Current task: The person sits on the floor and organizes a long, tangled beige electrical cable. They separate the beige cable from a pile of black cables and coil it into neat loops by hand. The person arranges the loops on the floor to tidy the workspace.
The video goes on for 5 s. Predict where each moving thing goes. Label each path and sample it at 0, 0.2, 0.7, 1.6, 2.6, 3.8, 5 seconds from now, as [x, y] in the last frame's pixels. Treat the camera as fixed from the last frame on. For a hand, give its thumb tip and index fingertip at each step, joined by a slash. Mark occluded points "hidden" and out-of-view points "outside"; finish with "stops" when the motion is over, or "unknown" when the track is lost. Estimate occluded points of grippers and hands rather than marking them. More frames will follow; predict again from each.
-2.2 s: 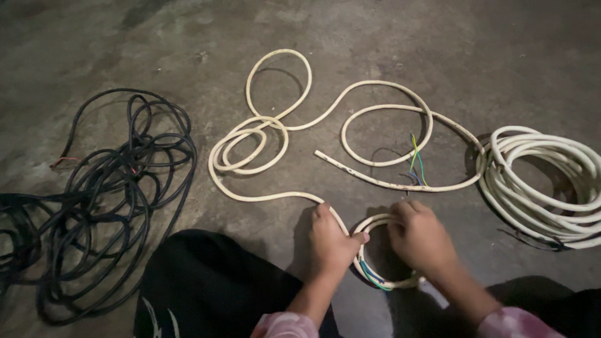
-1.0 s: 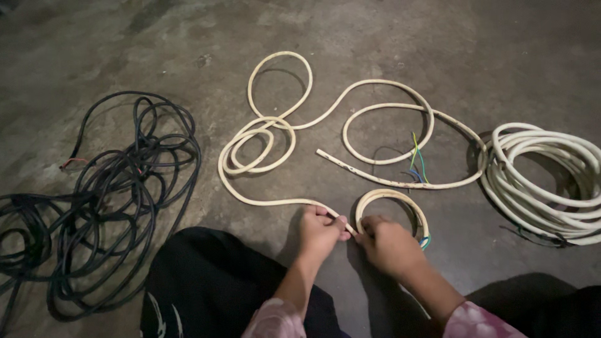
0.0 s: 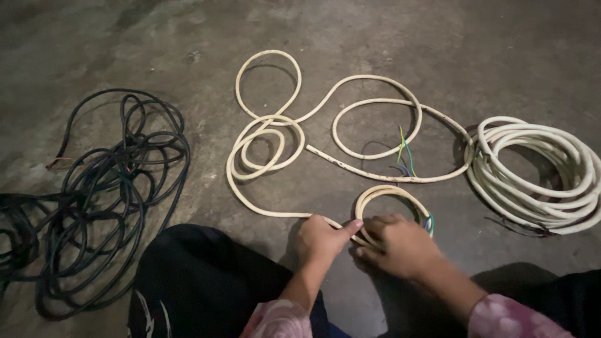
left hand: [360, 224]/[338, 236] [360, 224]/[341, 243] [357, 223]/[340, 239] [344, 217]/[331, 221] [355, 221]/[328, 227] [325, 213]/[314, 216] [352, 218]/[307, 214]
right hand: [362, 255]/[364, 230] [351, 241]/[361, 224] [358, 235]/[368, 223] [366, 250]/[352, 232] [369, 253]/[356, 234] [348, 230]/[360, 229] [361, 241]/[358, 235]

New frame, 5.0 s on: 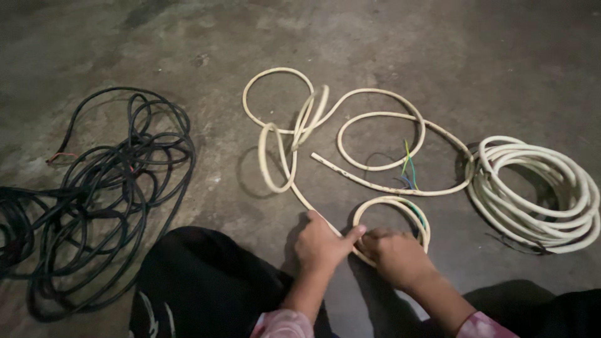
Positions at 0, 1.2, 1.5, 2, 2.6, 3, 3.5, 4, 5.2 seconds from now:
left hand: [360, 227]/[314, 222] [349, 228]/[331, 215] [352, 229]/[334, 217] [356, 223]/[335, 222] [351, 227]/[340, 227] [353, 228]/[340, 227] [349, 217]/[351, 230] [357, 224]/[357, 227] [373, 259]/[372, 254]
right hand: [368, 251]/[364, 245] [362, 244]/[369, 238] [368, 240]/[377, 233] [373, 260]/[369, 249] [362, 227]/[378, 239] [363, 231]/[389, 232] [356, 249]/[370, 247] [364, 270]/[367, 255] [363, 226]/[369, 235]

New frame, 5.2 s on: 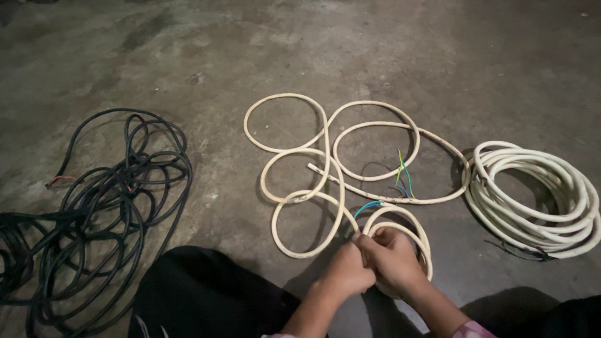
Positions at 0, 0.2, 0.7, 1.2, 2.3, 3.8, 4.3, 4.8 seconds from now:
long beige electrical cable: [345, 186] [342, 184] [345, 183] [342, 183] [346, 185] [334, 201] [337, 197] [339, 188]
left hand: [369, 269]/[369, 263] [375, 272]/[366, 273] [356, 248]/[349, 227] [370, 269]/[364, 265] [344, 217]/[345, 234] [222, 204]/[227, 211] [264, 180]/[228, 172] [276, 198]/[270, 203]
right hand: [357, 236]/[364, 245] [365, 241]/[365, 242] [364, 246]/[376, 231] [359, 235]/[381, 243] [354, 278]/[360, 267] [421, 211]/[433, 216] [402, 221]/[421, 238] [380, 233]/[399, 248]

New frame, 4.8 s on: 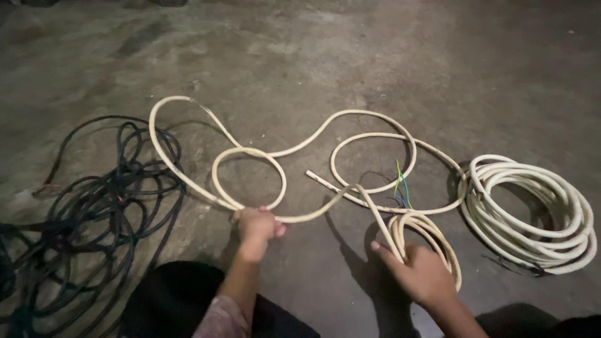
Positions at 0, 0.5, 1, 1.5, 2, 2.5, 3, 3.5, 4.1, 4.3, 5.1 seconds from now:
long beige electrical cable: [334, 200] [336, 179] [329, 193] [329, 193] [324, 193] [328, 193] [332, 192] [332, 189] [332, 196] [336, 209] [335, 215]
left hand: [270, 210]/[264, 214] [283, 209]/[286, 207] [299, 224]/[358, 233] [333, 236]/[355, 237] [331, 241]/[345, 267] [330, 238]/[340, 269] [323, 230]/[358, 242] [336, 231]/[351, 241] [319, 219]/[351, 235] [323, 217]/[354, 244] [342, 229]/[350, 243]
right hand: [377, 248]/[395, 262] [372, 255]/[396, 263] [348, 289]/[364, 286] [350, 295]/[371, 290] [363, 260]/[378, 273] [384, 250]/[393, 273] [353, 304]/[367, 287] [360, 300]/[363, 277] [360, 311]/[361, 298] [358, 319]/[363, 310] [359, 330]/[355, 313]

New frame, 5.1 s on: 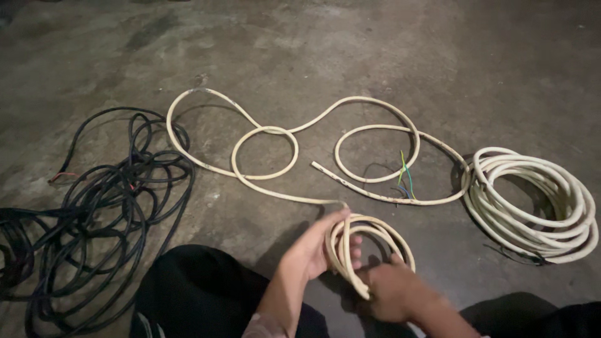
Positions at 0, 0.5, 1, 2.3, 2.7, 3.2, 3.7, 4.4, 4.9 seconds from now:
long beige electrical cable: [338, 202] [338, 205] [334, 210] [329, 219] [335, 215] [334, 213] [336, 208] [339, 208] [341, 209]
left hand: [344, 215]/[352, 229] [359, 222]/[369, 233] [346, 216]/[360, 227] [314, 207]/[332, 212] [321, 200]/[349, 220] [328, 202]/[347, 216] [337, 213]/[346, 226] [320, 201]/[347, 218] [349, 218]/[343, 220]
right hand: [360, 312]/[356, 296] [345, 300]/[344, 292] [357, 317]/[350, 292] [340, 273]/[356, 289] [343, 303]/[366, 299] [348, 269]/[364, 269] [349, 281]/[361, 268] [342, 280]/[352, 275] [358, 287]/[364, 271]

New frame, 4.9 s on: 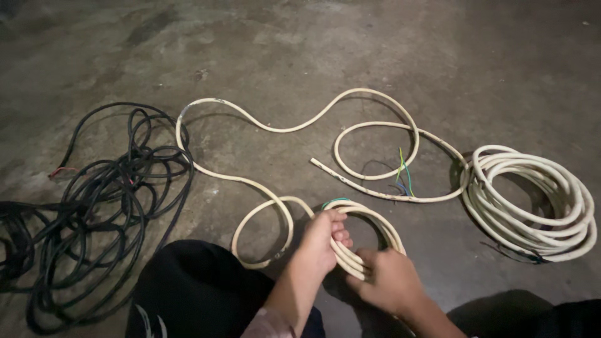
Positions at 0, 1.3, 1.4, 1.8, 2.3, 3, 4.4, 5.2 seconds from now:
long beige electrical cable: [336, 204] [335, 208] [336, 207] [333, 208] [340, 211] [341, 208] [337, 200] [334, 179]
left hand: [344, 212]/[338, 215] [299, 205]/[317, 214] [303, 205]/[321, 215] [314, 205]/[330, 213] [326, 208]/[342, 220] [331, 203]/[345, 215] [230, 185]/[257, 200] [249, 148]/[224, 141]
right hand: [352, 280]/[358, 265] [352, 269]/[365, 261] [352, 268]/[365, 261] [352, 282]/[347, 259] [341, 272]/[354, 257] [349, 271]/[350, 249] [383, 235]/[398, 238] [378, 225]/[391, 224]

